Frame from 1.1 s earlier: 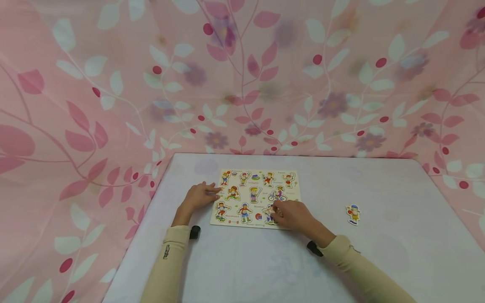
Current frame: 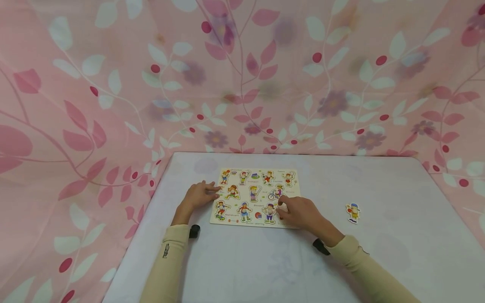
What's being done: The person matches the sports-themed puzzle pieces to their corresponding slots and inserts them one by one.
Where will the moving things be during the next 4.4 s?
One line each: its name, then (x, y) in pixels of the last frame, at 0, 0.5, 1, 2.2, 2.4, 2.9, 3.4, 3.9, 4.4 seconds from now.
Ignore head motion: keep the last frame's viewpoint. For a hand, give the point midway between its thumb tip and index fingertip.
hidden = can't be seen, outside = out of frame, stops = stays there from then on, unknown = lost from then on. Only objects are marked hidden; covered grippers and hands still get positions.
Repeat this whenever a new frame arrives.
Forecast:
puzzle piece of child with red paddle: (353, 213) (353, 213) hidden (354, 213) (353, 212) (347, 210) (325, 205) (303, 209) (294, 213)
right hand: (277, 210) (302, 209) (327, 209) (355, 214) (356, 215) (350, 213) (327, 207) (305, 210) (294, 213)

